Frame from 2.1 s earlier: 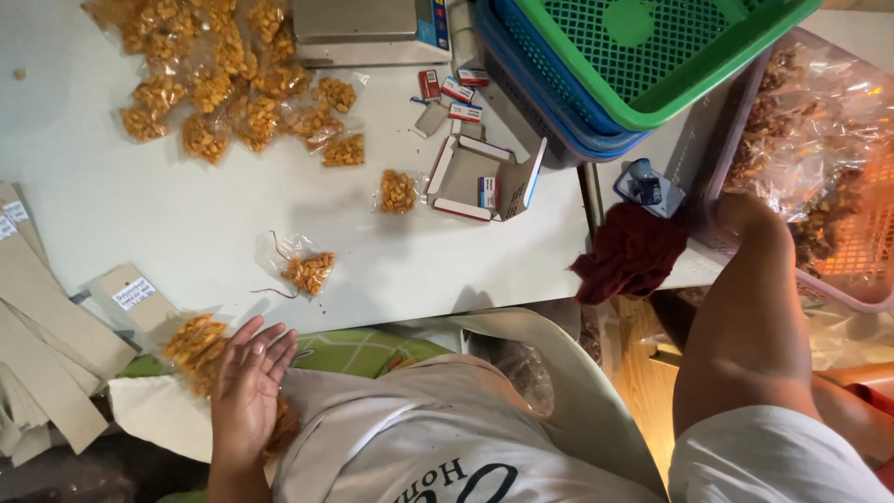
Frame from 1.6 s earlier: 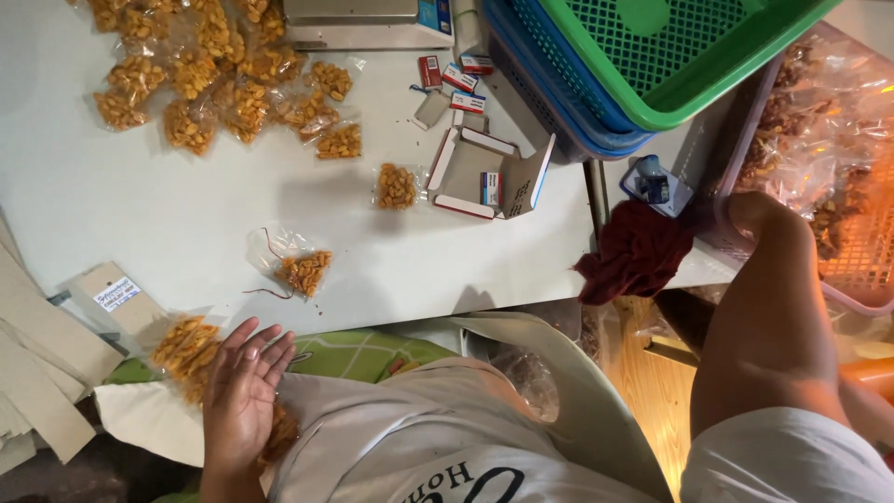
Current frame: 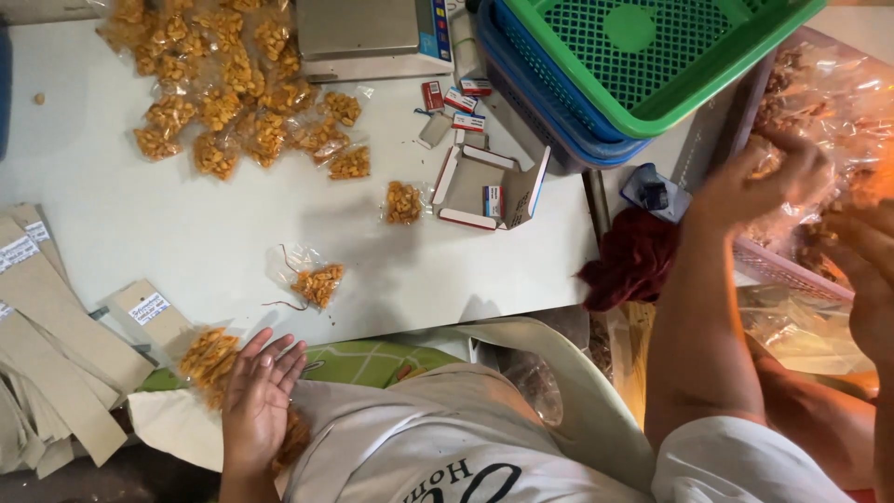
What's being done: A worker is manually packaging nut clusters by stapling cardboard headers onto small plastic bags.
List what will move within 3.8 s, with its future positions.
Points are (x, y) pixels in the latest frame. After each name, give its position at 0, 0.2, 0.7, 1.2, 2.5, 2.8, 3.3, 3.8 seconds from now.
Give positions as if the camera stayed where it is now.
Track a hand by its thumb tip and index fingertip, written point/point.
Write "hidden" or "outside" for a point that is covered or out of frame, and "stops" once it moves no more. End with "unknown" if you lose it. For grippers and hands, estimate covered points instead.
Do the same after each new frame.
cardboard header strip with attached nut bags: (210, 361) (210, 361) (210, 361) (219, 384) (190, 273) (207, 281) (200, 280) (221, 271)
left hand: (265, 360)/(271, 334) (266, 366)/(270, 336) (165, 446)/(139, 422) outside outside outside unknown
right hand: (763, 152)/(766, 138) (597, 129)/(587, 122) (284, 313)/(273, 303) (231, 367)/(192, 340) (236, 361)/(207, 318) (227, 377)/(201, 331) (223, 372)/(196, 334) (242, 355)/(216, 318)

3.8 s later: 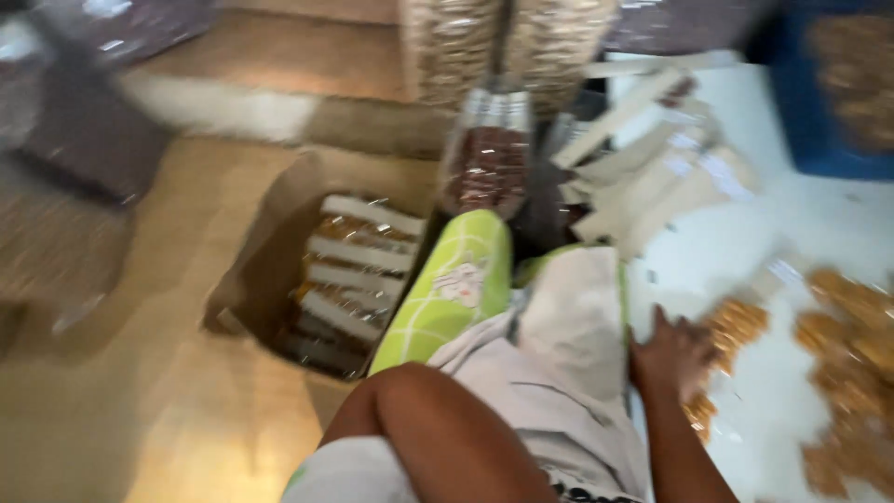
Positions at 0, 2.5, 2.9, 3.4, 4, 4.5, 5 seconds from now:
cardboard header strip with attached nut bags: (726, 338) (707, 337) (733, 321) (665, 298) (595, 290) (607, 308) (605, 306)
left hand: outside (529, 301)/(540, 286) (730, 298)/(732, 271) (713, 262)/(702, 261) (589, 275)/(607, 259) (629, 278)/(620, 275) (627, 277)/(618, 276)
right hand: (629, 330)/(660, 312) (711, 313)/(719, 318) (725, 344)/(737, 328) outside outside outside outside

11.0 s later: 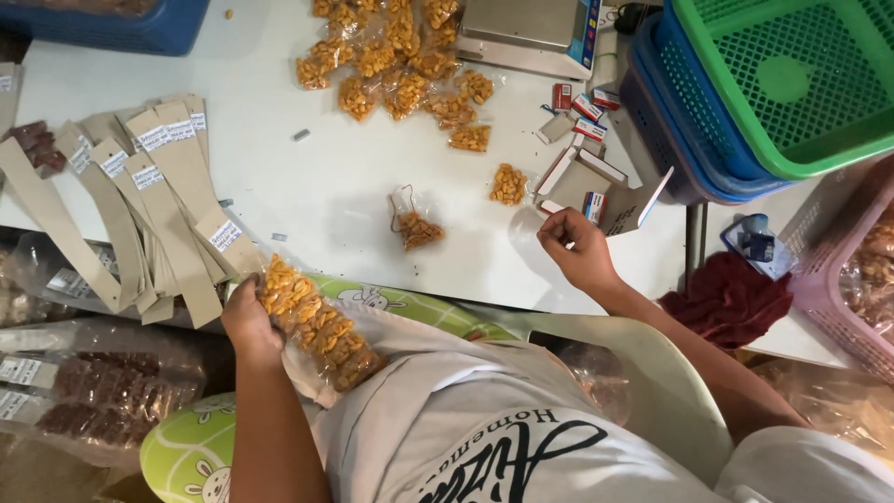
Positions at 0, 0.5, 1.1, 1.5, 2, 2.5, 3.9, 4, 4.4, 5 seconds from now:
small clear bag of nuts: (418, 228) (418, 228) (418, 228) (418, 228) (418, 228) (418, 228) (418, 228) (418, 228) (423, 237) (312, 197)
right hand: (543, 238)/(545, 231) (542, 239)/(544, 231) (548, 238)/(550, 231) (547, 239)/(549, 232) (545, 240)/(546, 233) (543, 240)/(545, 231) (408, 206)/(427, 201) (396, 205)/(418, 202) (424, 152)/(430, 154) (454, 174)/(461, 180)

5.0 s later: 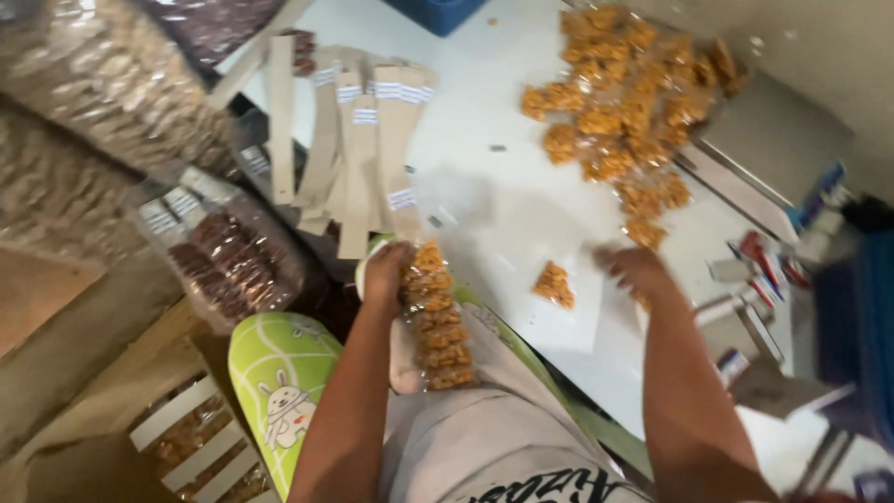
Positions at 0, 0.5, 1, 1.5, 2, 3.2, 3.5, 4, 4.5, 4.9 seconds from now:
cardboard header strip with attached nut bags: (430, 291) (439, 279) (444, 248) (431, 264) (431, 268) (432, 276) (428, 278) (421, 281) (417, 286) (413, 283)
small clear bag of nuts: (555, 284) (555, 284) (555, 284) (555, 284) (555, 284) (505, 199) (511, 206) (521, 210) stops
left hand: (412, 249)/(410, 244) (408, 233)/(410, 252) (394, 228)/(397, 228) (386, 229)/(382, 225) (385, 232)/(380, 229) (386, 240)/(387, 235) (387, 238)/(386, 236) (388, 239)/(389, 237) (376, 255)/(366, 241) (369, 251)/(365, 237)
right hand: (611, 251)/(610, 258) (543, 221)/(548, 240) (503, 304)/(495, 269) (501, 373)/(465, 355) (486, 352)/(447, 319) (502, 193)/(510, 181) (529, 214)/(535, 212) (553, 222)/(567, 202) (408, 238)/(403, 229) (409, 208)/(412, 198)

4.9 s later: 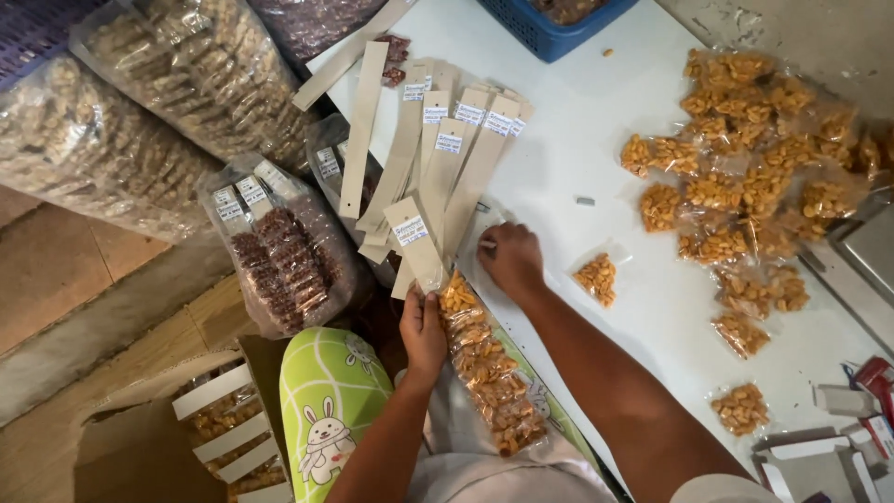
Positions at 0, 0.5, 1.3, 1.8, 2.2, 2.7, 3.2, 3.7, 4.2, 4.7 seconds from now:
cardboard header strip with attached nut bags: (469, 333) (469, 332) (463, 323) (495, 289) stops
small red, white and blue staple box: hidden hidden hidden outside (691, 448) (568, 401) (580, 404) (579, 391) (584, 366) (590, 373)
small red staple box: (874, 374) (874, 374) (874, 374) (874, 374) (874, 374) (893, 383) outside outside stops
left hand: (431, 295)/(429, 278) (432, 293)/(430, 279) (429, 303)/(403, 278) (469, 332)/(430, 291) (608, 394)/(611, 371) (571, 369)/(584, 372) (589, 378)/(595, 377) (585, 362)/(590, 361) (593, 365)/(608, 362) (601, 379)/(608, 390)
right hand: (478, 249)/(484, 238) (495, 218)/(504, 209) (737, 414)/(729, 408) outside (687, 478)/(693, 418) (841, 361)/(869, 347) (883, 401)/outside (642, 421)/(650, 390) (578, 412)/(589, 411) (606, 405)/(622, 374)

